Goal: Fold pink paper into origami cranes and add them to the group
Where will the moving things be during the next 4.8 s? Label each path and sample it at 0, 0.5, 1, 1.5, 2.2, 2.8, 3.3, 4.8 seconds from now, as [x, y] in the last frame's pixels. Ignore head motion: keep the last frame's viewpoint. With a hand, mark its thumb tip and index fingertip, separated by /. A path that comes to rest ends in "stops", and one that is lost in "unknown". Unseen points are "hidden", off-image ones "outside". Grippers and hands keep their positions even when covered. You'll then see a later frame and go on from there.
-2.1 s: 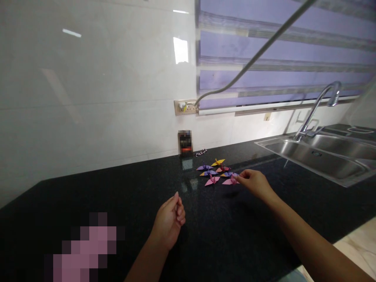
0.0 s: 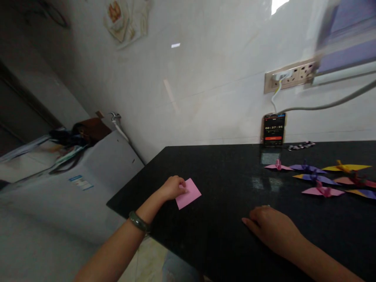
pink paper sheet: [189, 193] [185, 192] [182, 188] [175, 175] [283, 177] [269, 194] [278, 193] [280, 195]
left hand: [190, 191]/[186, 187] [178, 183]/[178, 181] [175, 183]/[176, 183] [170, 173]/[172, 173] [258, 172]/[255, 170] [264, 180]/[273, 179] [262, 176]/[282, 180] [275, 189]/[272, 193]
right hand: [247, 219]/[255, 229] [247, 220]/[254, 230] [246, 219]/[254, 231] [246, 221]/[255, 232] [314, 182]/[311, 181] [301, 211]/[292, 208] [301, 192]/[300, 195] [301, 189]/[301, 201]

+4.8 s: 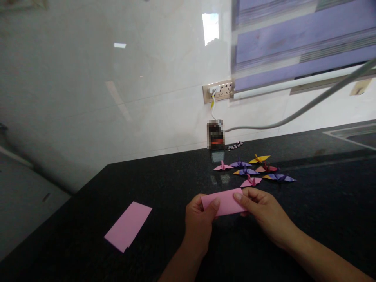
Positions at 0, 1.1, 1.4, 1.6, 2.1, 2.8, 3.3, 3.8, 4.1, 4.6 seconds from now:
pink paper sheet: [224, 202] [228, 207] [228, 208] [229, 211] [233, 227] [233, 213] [227, 208] [231, 206] [230, 208] [231, 216]
left hand: [218, 200]/[216, 204] [221, 204]/[220, 200] [222, 204]/[221, 200] [221, 203]/[222, 203] [229, 215]/[231, 219] [227, 207]/[229, 214] [221, 202]/[222, 210] [225, 205]/[226, 212] [227, 210]/[209, 182] [225, 215]/[232, 216]
right hand: [236, 194]/[238, 205] [235, 196]/[238, 205] [237, 194]/[235, 203] [237, 196]/[237, 205] [236, 203]/[237, 214] [229, 212]/[226, 211] [234, 205]/[241, 213] [238, 197]/[237, 204] [240, 204]/[237, 209] [238, 216]/[233, 218]

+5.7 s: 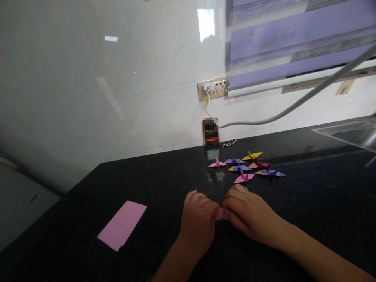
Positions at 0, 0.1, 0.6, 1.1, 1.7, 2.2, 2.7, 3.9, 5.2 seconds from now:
pink paper sheet: [222, 213] [220, 210] [220, 213] [220, 212] [223, 229] [212, 209] [214, 219] [211, 211] [213, 204]
left hand: [215, 207]/[219, 213] [212, 203]/[214, 210] [217, 206]/[219, 213] [219, 209]/[220, 210] [216, 212]/[218, 218] [209, 195]/[219, 202] [211, 196]/[220, 199] [194, 186]/[210, 184] [218, 205]/[218, 190]
right hand: [230, 211]/[226, 214] [232, 207]/[228, 209] [228, 212]/[224, 215] [228, 211]/[223, 215] [226, 215]/[226, 219] [219, 207]/[224, 218] [220, 207]/[227, 220] [226, 214]/[214, 209] [224, 206]/[226, 209]

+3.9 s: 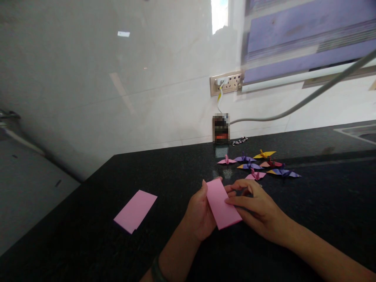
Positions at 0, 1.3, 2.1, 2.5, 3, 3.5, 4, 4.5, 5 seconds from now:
pink paper sheet: [223, 204] [225, 197] [229, 202] [231, 201] [234, 204] [234, 208] [234, 209] [231, 209] [227, 205]
left hand: [206, 179]/[222, 178] [231, 199]/[230, 185] [233, 199]/[235, 187] [232, 198]/[231, 189] [232, 200]/[236, 192] [231, 200]/[234, 197] [231, 200]/[231, 194] [228, 199]/[230, 206] [221, 193]/[223, 199]
right hand: [239, 208]/[226, 202] [237, 200]/[238, 203] [238, 195]/[237, 197] [239, 194]/[238, 200] [237, 195]/[238, 202] [237, 196]/[236, 203] [237, 198]/[237, 206] [236, 203]/[235, 208] [240, 199]/[240, 205]

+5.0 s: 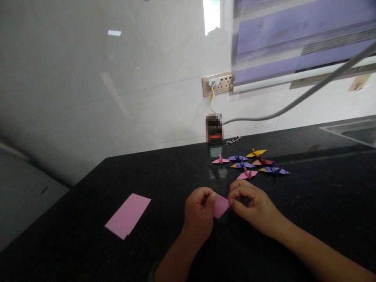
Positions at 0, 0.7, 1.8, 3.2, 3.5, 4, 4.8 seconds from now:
pink paper sheet: [220, 205] [216, 205] [222, 210] [228, 215] [222, 206] [235, 204] [232, 214]
left hand: [213, 194]/[216, 200] [212, 193]/[214, 199] [217, 198]/[220, 205] [220, 203]/[223, 209] [212, 196]/[215, 200] [220, 201]/[223, 207] [222, 203]/[227, 211]
right hand: [232, 199]/[231, 205] [226, 207]/[226, 207] [226, 203]/[227, 214] [230, 203]/[228, 209] [234, 198]/[234, 205] [237, 188]/[235, 194] [229, 196]/[229, 203]

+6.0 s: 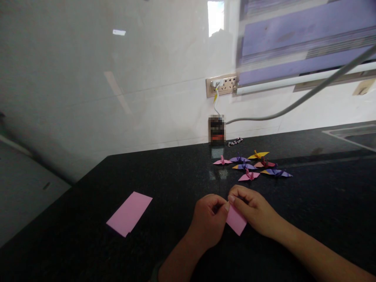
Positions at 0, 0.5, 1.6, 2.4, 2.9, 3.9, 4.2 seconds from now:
pink paper sheet: [236, 217] [233, 214] [223, 208] [223, 207] [226, 197] [229, 203] [229, 203]
left hand: [226, 205]/[229, 213] [224, 202]/[227, 210] [214, 193]/[216, 200] [216, 191]/[217, 201] [214, 187]/[223, 196] [223, 198]/[224, 200] [222, 198]/[223, 201]
right hand: [230, 197]/[232, 206] [230, 197]/[230, 205] [236, 201]/[237, 207] [231, 196]/[234, 205] [233, 190]/[235, 201] [232, 195]/[232, 199] [232, 193]/[234, 201]

